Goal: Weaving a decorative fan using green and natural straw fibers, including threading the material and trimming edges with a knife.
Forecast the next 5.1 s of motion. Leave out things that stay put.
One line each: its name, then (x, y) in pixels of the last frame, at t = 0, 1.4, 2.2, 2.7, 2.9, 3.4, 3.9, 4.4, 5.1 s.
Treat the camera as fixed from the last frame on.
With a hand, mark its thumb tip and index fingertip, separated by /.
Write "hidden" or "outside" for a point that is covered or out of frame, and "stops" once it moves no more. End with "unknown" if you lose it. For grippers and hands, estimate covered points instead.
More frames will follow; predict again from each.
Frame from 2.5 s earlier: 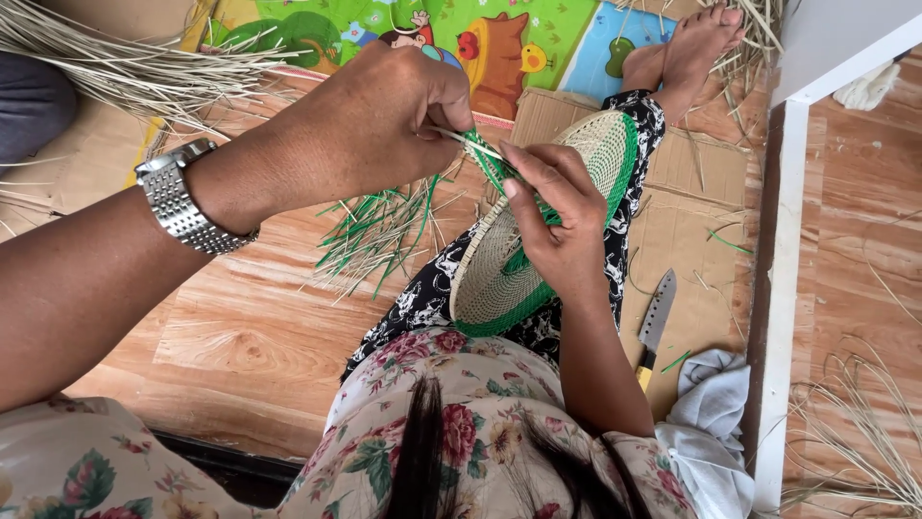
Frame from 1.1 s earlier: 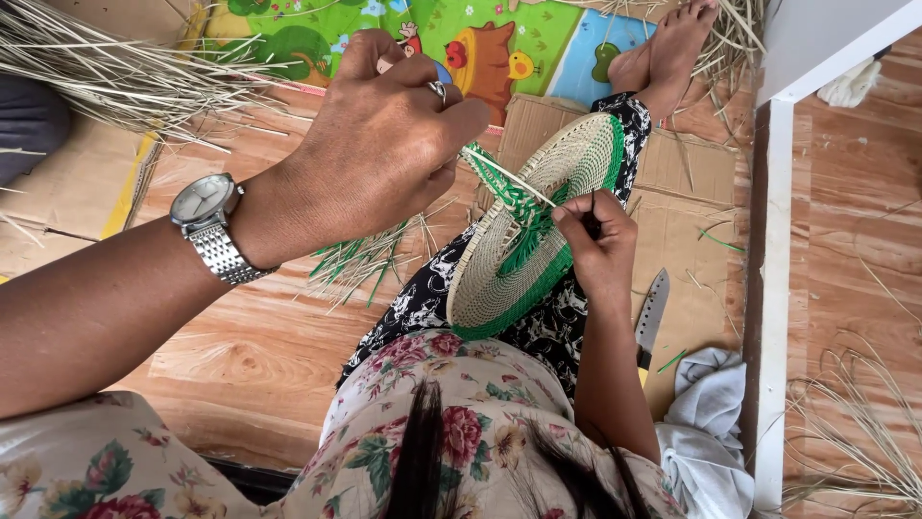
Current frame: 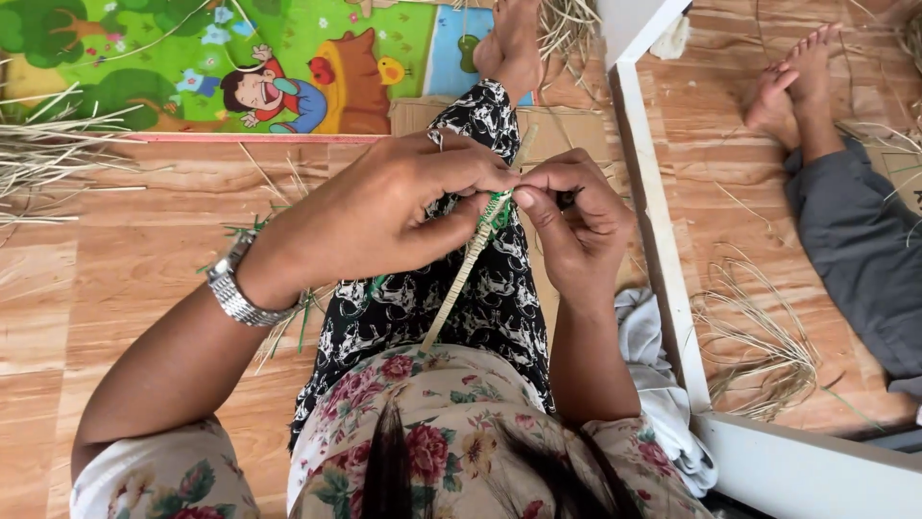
round green and natural woven fan: (478, 242) (468, 234) (476, 258) (480, 266) (471, 271) (472, 266) (479, 255) (473, 244) (471, 239)
thin black awl tool: hidden hidden hidden (578, 245) (583, 240) (586, 261) hidden hidden (536, 309)
left hand: (471, 209)/(501, 189) (447, 192)/(442, 179) (496, 201)/(492, 166) (497, 225)/(499, 191) (491, 226)/(492, 200) (486, 224)/(491, 198) (490, 233)/(497, 221) (501, 226)/(496, 210) (487, 216)/(483, 200)
right hand: (515, 194)/(524, 188) (481, 159)/(480, 166) (520, 193)/(533, 160) (534, 192)/(529, 193) (544, 183)/(538, 190) (546, 208)/(542, 216) (559, 197)/(564, 200) (515, 217)/(518, 211) (509, 253)/(490, 254)

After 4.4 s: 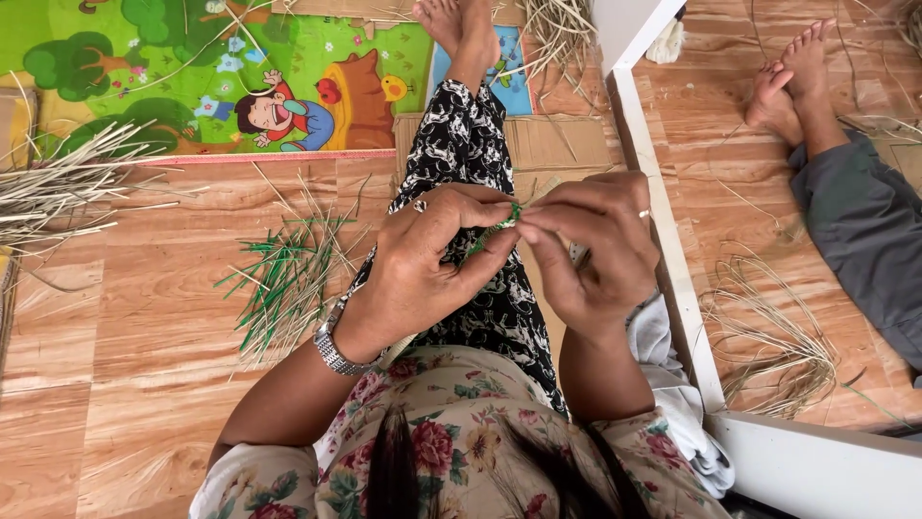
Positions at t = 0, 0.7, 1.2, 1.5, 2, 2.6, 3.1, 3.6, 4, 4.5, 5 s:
round green and natural woven fan: (483, 248) (480, 243) (484, 261) (473, 281) (486, 272) (462, 273) (461, 274) (462, 272) (458, 261) (464, 262) (451, 268)
thin black awl tool: hidden (545, 307) (590, 230) (618, 183) (580, 120) hidden hidden hidden (536, 182) (519, 142) (546, 205)
left hand: (508, 229)/(503, 215) (495, 221)/(490, 206) (493, 236)/(504, 228) (497, 230)/(489, 222) (494, 193)/(493, 193) (478, 162)/(463, 172) (486, 166)/(470, 176) (483, 175)/(483, 167) (460, 177)/(458, 154) (459, 181)/(425, 131) (440, 173)/(459, 137)
right hand: (521, 221)/(523, 215) (516, 255)/(498, 256) (519, 221)/(518, 218) (531, 173)/(525, 174) (471, 110)/(483, 113) (475, 208)/(490, 202) (487, 213)/(493, 194) (500, 174)/(500, 162) (490, 143)/(487, 133) (471, 108)/(467, 103) (495, 183)/(491, 180)

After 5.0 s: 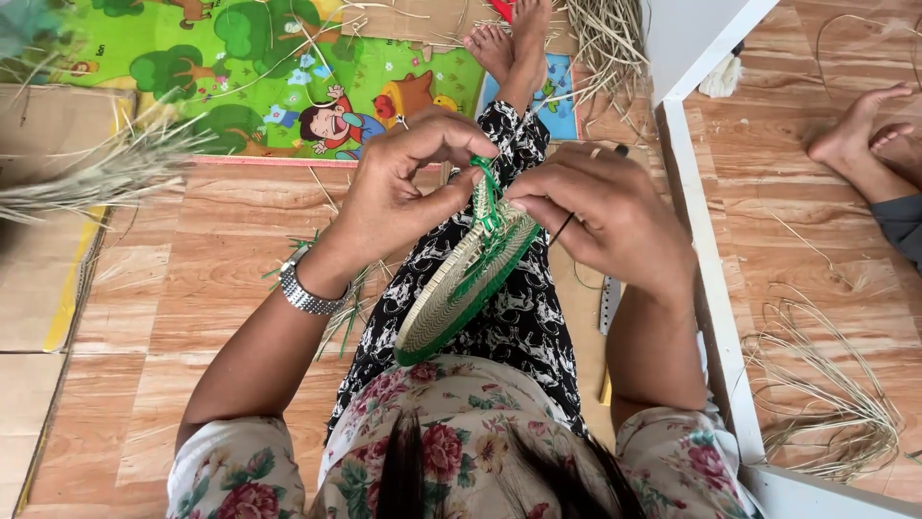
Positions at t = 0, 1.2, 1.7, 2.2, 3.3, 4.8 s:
round green and natural woven fan: (473, 274) (481, 263) (481, 262) (474, 262) (453, 273) (468, 261)
thin black awl tool: (568, 222) (562, 150) (570, 125) hidden hidden hidden
left hand: (471, 186)/(488, 154) (480, 186)/(494, 174) (481, 166)/(461, 156) (482, 159)/(456, 177) (455, 177)/(407, 175) (440, 161)/(437, 134)
right hand: (521, 199)/(517, 195) (533, 96)/(526, 96) (512, 75)/(525, 66) (508, 146)/(504, 146) (478, 153)/(474, 163) (463, 122)/(462, 123)

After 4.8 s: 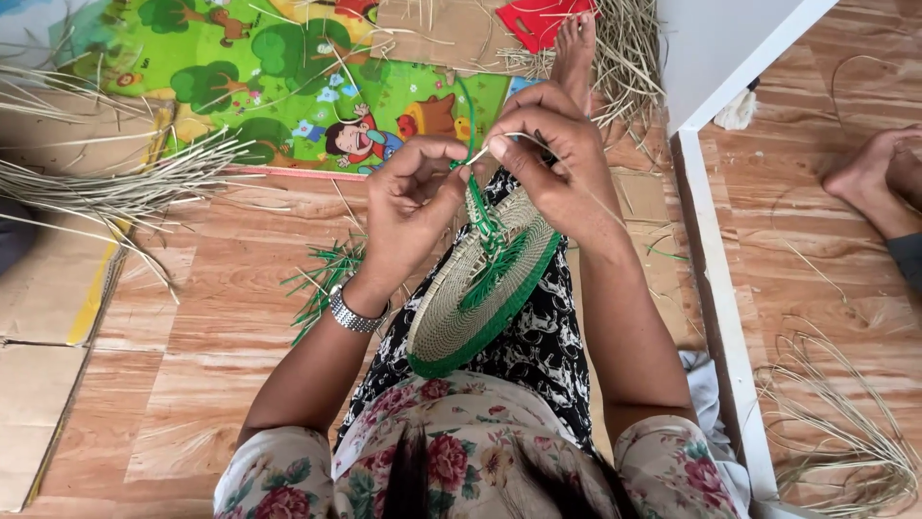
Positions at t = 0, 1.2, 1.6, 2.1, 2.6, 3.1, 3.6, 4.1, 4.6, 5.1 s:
round green and natural woven fan: (487, 274) (540, 271) (514, 271) (492, 271) (457, 288) (452, 287) (463, 280) (477, 282) (470, 282) (481, 280)
left hand: (467, 180)/(467, 156) (517, 179)/(522, 170) (505, 206)/(515, 187) (476, 185)/(465, 183) (455, 173)/(456, 165) (450, 167)/(455, 160) (433, 162)/(438, 155) (437, 172)/(422, 131) (433, 157)/(423, 159) (397, 150)/(392, 139)
right hand: (490, 147)/(490, 148) (551, 155)/(551, 145) (538, 150)/(549, 147) (474, 90)/(472, 116) (453, 221)/(481, 183) (472, 187)/(480, 187) (464, 181)/(472, 182) (456, 166)/(462, 170) (449, 166)/(459, 171) (441, 145)/(455, 150)

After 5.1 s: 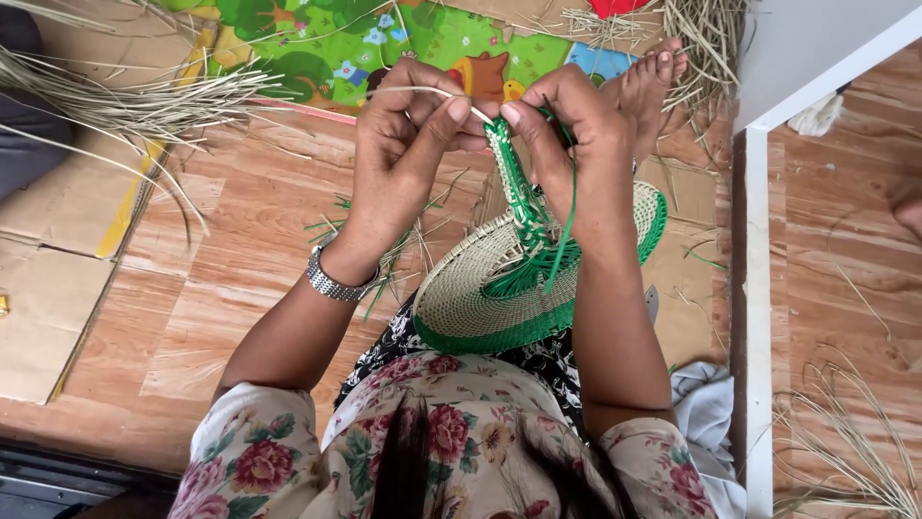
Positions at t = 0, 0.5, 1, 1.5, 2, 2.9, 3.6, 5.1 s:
round green and natural woven fan: (530, 265) (518, 264) (521, 283) (532, 252) (540, 268) (525, 221) (530, 222) (519, 215)
left hand: (463, 108)/(459, 95) (462, 113)/(470, 102) (498, 137)/(489, 132) (584, 90)/(577, 85) (644, 127)/(639, 119) (536, 177)/(539, 177) (630, 197)/(629, 195) (669, 146)/(653, 139)
right hand: (509, 109)/(525, 117) (502, 114)/(521, 121) (545, 115)/(558, 119) (710, 259)/(708, 254) (652, 322)/(666, 320) (621, 311)/(612, 308) (649, 230)/(658, 217) (637, 212)/(636, 199)

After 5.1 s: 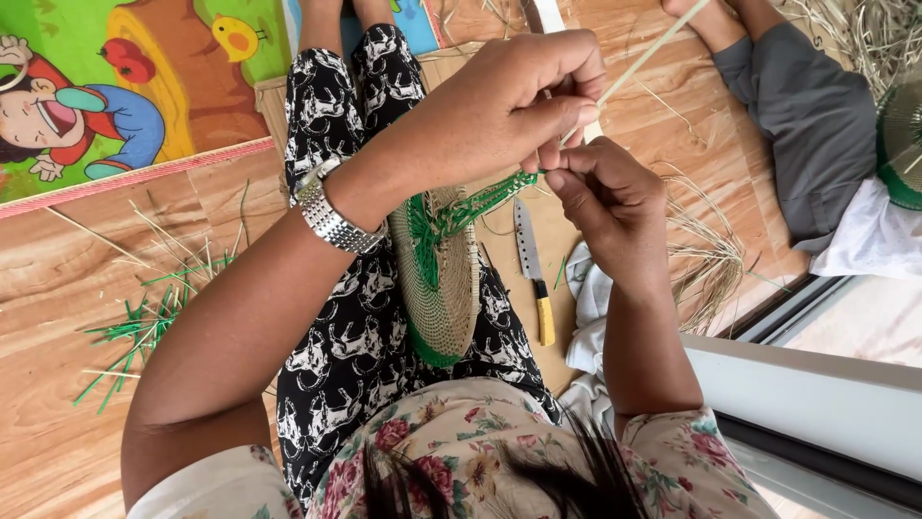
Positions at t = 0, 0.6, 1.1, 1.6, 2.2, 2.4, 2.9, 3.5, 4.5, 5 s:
round green and natural woven fan: (436, 252) (439, 242) (464, 211) (509, 216) (482, 284) (453, 304) (440, 300) (405, 259) (555, 226) (417, 236)
left hand: (592, 114)/(575, 115) (615, 114)/(601, 113) (681, 69)/(682, 55) (608, 126)/(654, 62) (545, 157)/(560, 138) (495, 163)/(508, 149) (474, 145)/(485, 139) (357, 118)/(361, 60) (519, 311)/(537, 281) unknown
right hand: (553, 178)/(548, 166) (562, 167)/(595, 195) (591, 125)/(629, 165) (650, 81)/(651, 66) (554, 125)/(570, 134) (516, 129)/(523, 137) (496, 126)/(492, 117) (413, 64)/(409, 58) (737, 149)/(737, 140) (557, 162)/(564, 153)

